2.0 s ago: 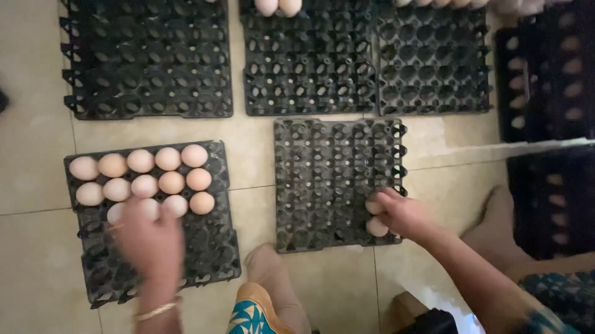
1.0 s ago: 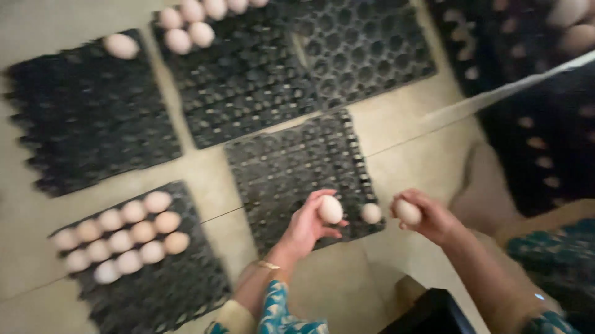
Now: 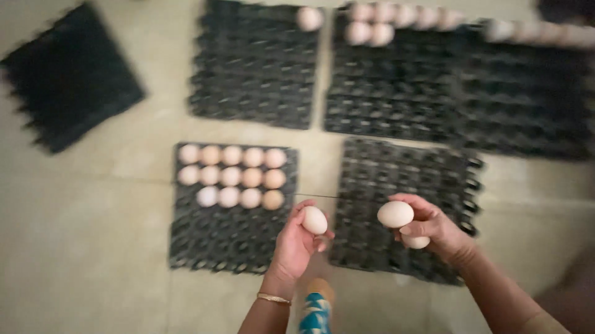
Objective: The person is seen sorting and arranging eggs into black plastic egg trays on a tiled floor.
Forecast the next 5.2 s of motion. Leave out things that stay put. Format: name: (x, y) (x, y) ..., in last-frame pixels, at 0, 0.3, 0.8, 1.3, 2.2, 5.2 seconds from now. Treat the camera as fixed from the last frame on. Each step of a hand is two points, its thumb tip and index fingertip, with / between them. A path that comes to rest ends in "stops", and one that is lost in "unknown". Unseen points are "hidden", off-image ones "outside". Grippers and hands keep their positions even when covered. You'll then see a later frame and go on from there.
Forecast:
pale egg: (416, 239) (313, 222) (239, 215) (174, 208) (152, 212) (152, 212)
pale egg: (314, 220) (209, 227) (139, 209) (137, 185) stops
pale egg: (395, 214) (290, 204) (149, 211) (132, 214) stops
left hand: (302, 213)/(311, 202) (213, 230)/(203, 215) (144, 208)/(132, 200) (121, 233)/(119, 221) (201, 255)/(162, 246) unknown
right hand: (404, 232)/(391, 198) (298, 219)/(289, 190) (156, 221)/(149, 196) (177, 218)/(176, 198) (417, 230)/(425, 211) unknown

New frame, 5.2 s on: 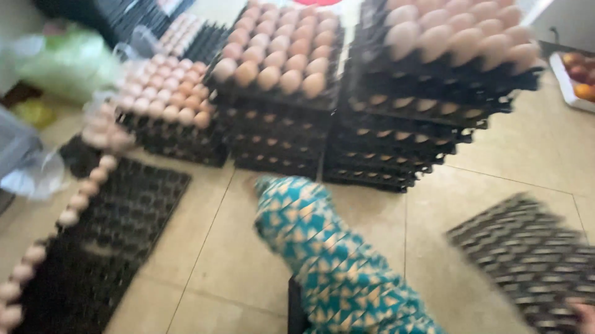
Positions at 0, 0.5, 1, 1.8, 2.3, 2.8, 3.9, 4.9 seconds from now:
black tray full of eggs: (277, 54) (277, 54) (277, 54) (207, 94) (202, 94) (126, 213) outside outside
pale pink egg: hidden hidden hidden (194, 87) (194, 87) (194, 87) (194, 87) outside

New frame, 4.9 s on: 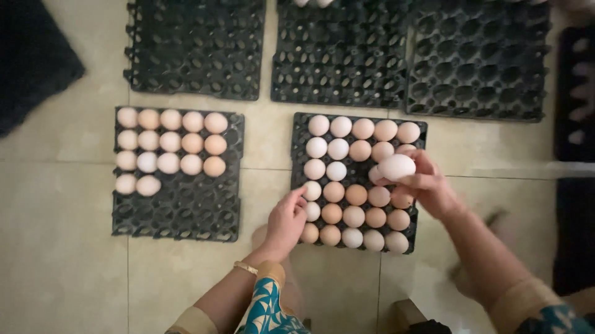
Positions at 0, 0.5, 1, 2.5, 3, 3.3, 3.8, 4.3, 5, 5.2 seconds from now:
pale pink egg: (397, 167) (423, 157) (476, 4) hidden (446, 23) stops
white egg: outside outside outside hidden outside (345, 7) stops
left hand: (300, 213)/(306, 191) (327, 216)/(342, 199) (309, 201)/(316, 184) unknown
right hand: (397, 183)/(398, 155) (459, 170)/(442, 138) (472, 7)/outside outside outside (354, 5)/outside (483, 164)/(486, 153) (451, 181)/(450, 174) (424, 237)/(423, 235) (406, 245)/(414, 239)

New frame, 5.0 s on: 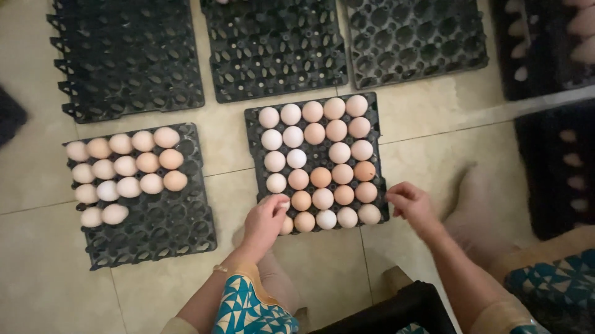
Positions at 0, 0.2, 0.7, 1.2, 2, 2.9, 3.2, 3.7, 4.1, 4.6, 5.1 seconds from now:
pale egg: (323, 198) (323, 198) (322, 204) (321, 211) (244, 205) (264, 214) (314, 174) (442, 160) (435, 164) (419, 127) (402, 89)
brown egg: (321, 177) (321, 177) (321, 177) (313, 180) (335, 180) hidden hidden (323, 179) stops
pale pink egg: (356, 106) (356, 106) (356, 106) (356, 106) (356, 106) (356, 106) (356, 106) (356, 106) (356, 106) (357, 109) (375, 78)
left hand: (284, 210)/(289, 203) (295, 197)/(301, 191) (318, 211)/(317, 201) (320, 219)/(314, 204) (235, 196)/(239, 189) (245, 199)/(261, 191) (262, 211)/(266, 196) (317, 239)/(320, 224) (330, 205)/(334, 199) (328, 117)/(335, 100) (336, 113)/(335, 99)
right hand: (389, 197)/(388, 195) (372, 209)/(380, 200) (364, 201)/(372, 186) (325, 187)/(321, 177) (337, 187)/(326, 162) (276, 225)/(269, 192) (311, 188)/(305, 162) (450, 156)/(448, 145) (438, 144)/(435, 144) (368, 116)/(354, 95) (392, 74)/(375, 57)

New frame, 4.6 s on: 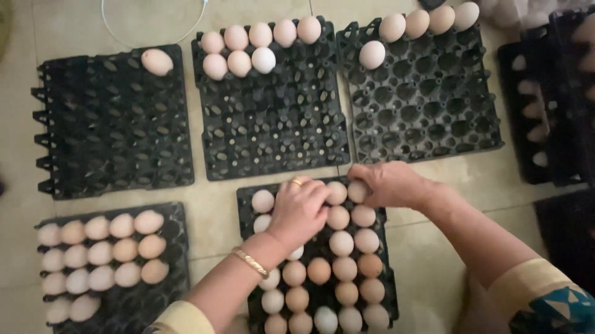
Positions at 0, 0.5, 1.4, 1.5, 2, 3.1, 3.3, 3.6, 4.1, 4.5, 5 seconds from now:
pale egg: (427, 224) (407, 187) (377, 2) (366, 16) stops
pale pink egg: (358, 191) (378, 166) (398, 40) stops
pale egg: (336, 193) (336, 190) (303, 149) (304, 149) (267, 154) (223, 201) (225, 203) (231, 201) (255, 184) (263, 179) (264, 179)
pinkish egg: (312, 197) (312, 197) (312, 197) (312, 197) (312, 197) hidden hidden (346, 207) (378, 184) (434, 118) (464, 33)
light brown egg: (314, 221) (314, 221) (314, 221) (314, 221) (314, 221) (312, 218) (312, 217) (312, 201) (357, 154) (425, 78) (427, 27)
left hand: (325, 209)/(333, 193) (333, 199)/(334, 184) (288, 142)/(302, 126) (288, 142)/(301, 125) (253, 140)/(266, 135) (206, 189)/(219, 185) (207, 190)/(219, 186) (212, 183)/(229, 187) (230, 173)/(251, 165) (245, 165)/(267, 159) (246, 167)/(268, 159)
right hand: (369, 203)/(355, 177) (397, 169)/(378, 146) (374, 2)/outside (364, 6)/outside (326, 197)/(312, 178) (320, 218)/(305, 207) (319, 219)/(300, 202) (327, 203)/(306, 183) (367, 165)/(346, 138) (434, 89)/(429, 52) outside

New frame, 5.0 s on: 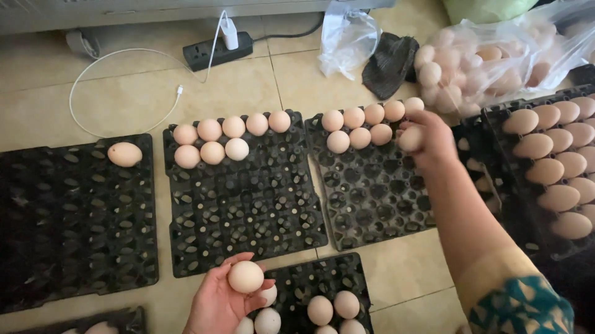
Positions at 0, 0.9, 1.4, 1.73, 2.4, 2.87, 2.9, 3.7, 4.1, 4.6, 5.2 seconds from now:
pale egg: (245, 276) (251, 268) (248, 272) (250, 268) (235, 256) (234, 252) (236, 251) (359, 289) (352, 276) (343, 261) (311, 167)
pinkish egg: (411, 138) (397, 150) (410, 159) (409, 144) (274, 141) (266, 149) stops
light brown egg: (381, 135) (382, 134) (398, 132) (385, 136) stops
pinkish egg: (320, 309) (320, 309) (320, 309) (320, 309) (320, 309) (320, 309) (320, 309) (320, 309) (325, 318) (313, 242) (283, 153)
left hand: (227, 266)/(250, 255) (237, 262)/(254, 245) (233, 270)/(250, 251) (236, 262)/(251, 245) (226, 266)/(230, 239) (224, 254)/(219, 235) (221, 251)/(219, 233) (233, 318)/(238, 296) (261, 333)/(262, 322) (267, 329)/(269, 326) outside/(273, 332)
right hand: (416, 113)/(413, 116) (390, 133)/(393, 127) (406, 141)/(405, 118) (416, 120)/(408, 121) (268, 156)/(268, 134) (230, 278)/(225, 248) (234, 273)/(231, 245) (343, 281)/(331, 274) (339, 314)/(310, 305) (332, 246)/(315, 221) (328, 159)/(315, 148)

